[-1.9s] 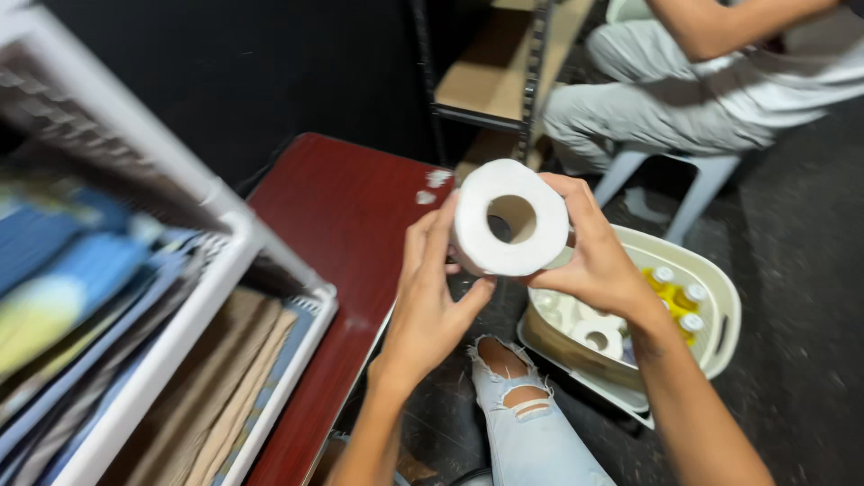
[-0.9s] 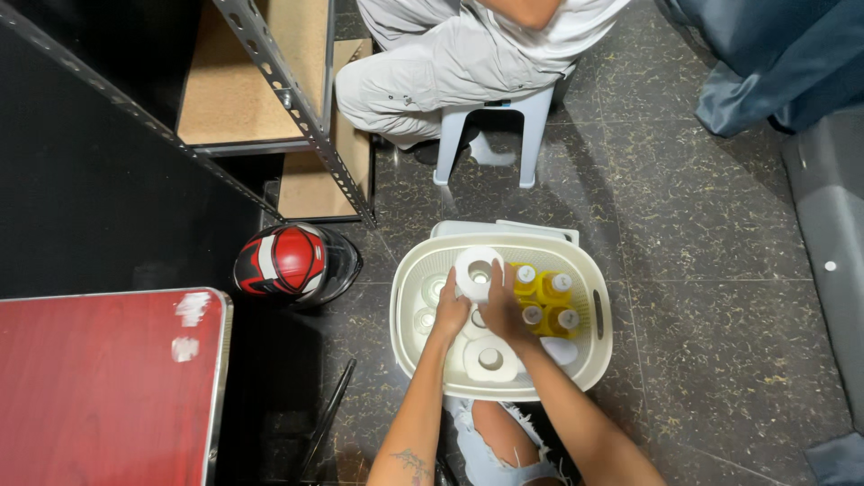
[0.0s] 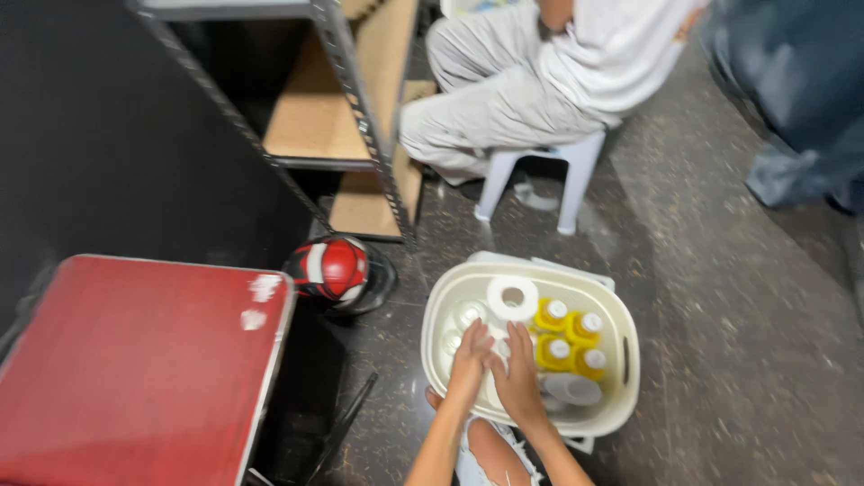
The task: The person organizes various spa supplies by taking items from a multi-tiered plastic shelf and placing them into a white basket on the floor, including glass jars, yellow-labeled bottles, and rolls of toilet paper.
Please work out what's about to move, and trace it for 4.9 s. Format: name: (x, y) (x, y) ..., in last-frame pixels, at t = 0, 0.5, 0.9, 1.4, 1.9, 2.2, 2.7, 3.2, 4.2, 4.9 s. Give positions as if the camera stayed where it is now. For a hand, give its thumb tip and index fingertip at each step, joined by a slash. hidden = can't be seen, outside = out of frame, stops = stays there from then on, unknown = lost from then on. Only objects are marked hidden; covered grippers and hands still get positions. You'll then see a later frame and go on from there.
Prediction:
white toilet paper roll: hidden hidden hidden hidden hidden hidden hidden (345, 463) (479, 298) (478, 291)
left hand: (485, 345)/(479, 319) (301, 476)/(283, 417) unknown
right hand: (499, 359)/(509, 323) (314, 461)/(299, 403) unknown

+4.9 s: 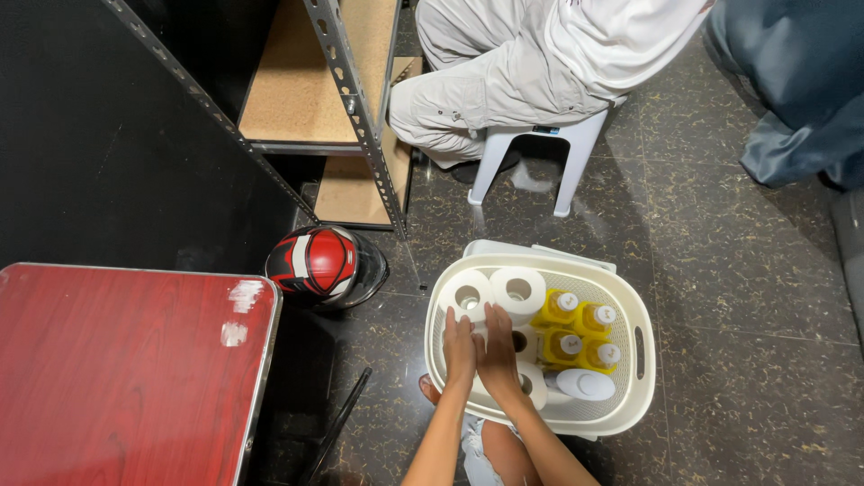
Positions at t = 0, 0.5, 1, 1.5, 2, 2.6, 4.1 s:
left hand: (463, 320)/(449, 307) (444, 354)/(441, 337) outside/(285, 477) unknown
right hand: (482, 336)/(487, 306) (481, 367)/(484, 337) outside unknown

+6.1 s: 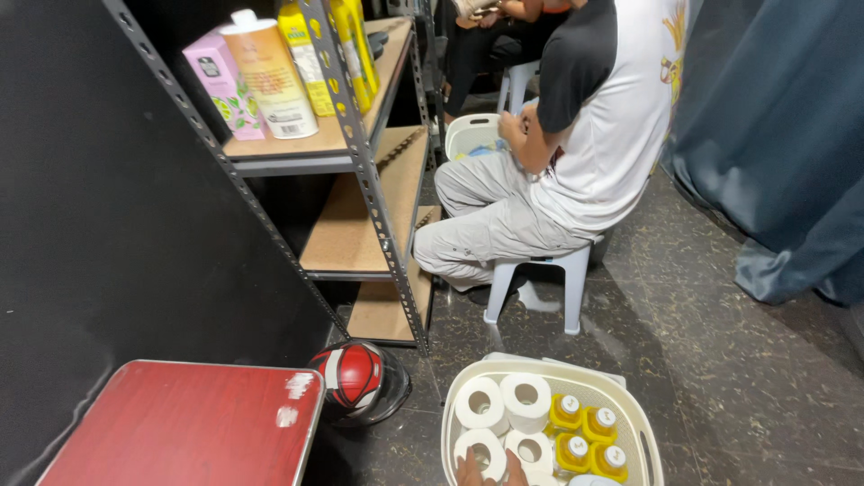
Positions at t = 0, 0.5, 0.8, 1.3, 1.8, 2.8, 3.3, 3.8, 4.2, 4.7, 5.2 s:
white toilet paper roll: hidden hidden hidden hidden hidden hidden outside (465, 423) (513, 460) (515, 474) (517, 475)

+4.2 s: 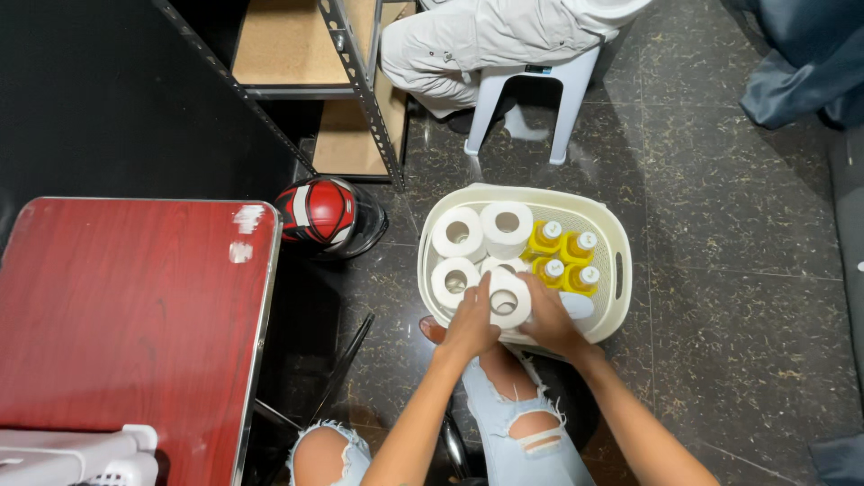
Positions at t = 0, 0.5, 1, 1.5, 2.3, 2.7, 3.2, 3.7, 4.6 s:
left hand: (492, 328)/(485, 275) (488, 330)/(485, 289) (472, 345)/(470, 308) outside/(244, 443) unknown
right hand: (510, 320)/(509, 274) (502, 328)/(510, 281) (505, 328)/(517, 284) (336, 403)/(312, 344) unknown

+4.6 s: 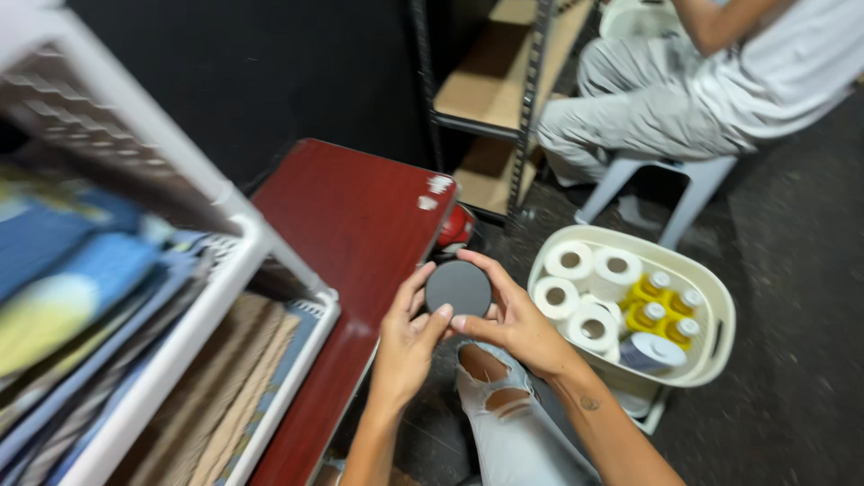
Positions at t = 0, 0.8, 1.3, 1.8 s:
white toilet paper roll: (593, 329) (593, 329) (593, 329) (608, 291)
round black massage stone: (458, 290) (610, 293) (649, 307) (587, 349)
left hand: (448, 309)/(434, 266) (595, 289)/(589, 281) (600, 298)/(596, 291) (580, 283)/(582, 280)
right hand: (454, 322)/(455, 254) (623, 290)/(624, 284) (660, 308)/(670, 306) (594, 338)/(600, 338)

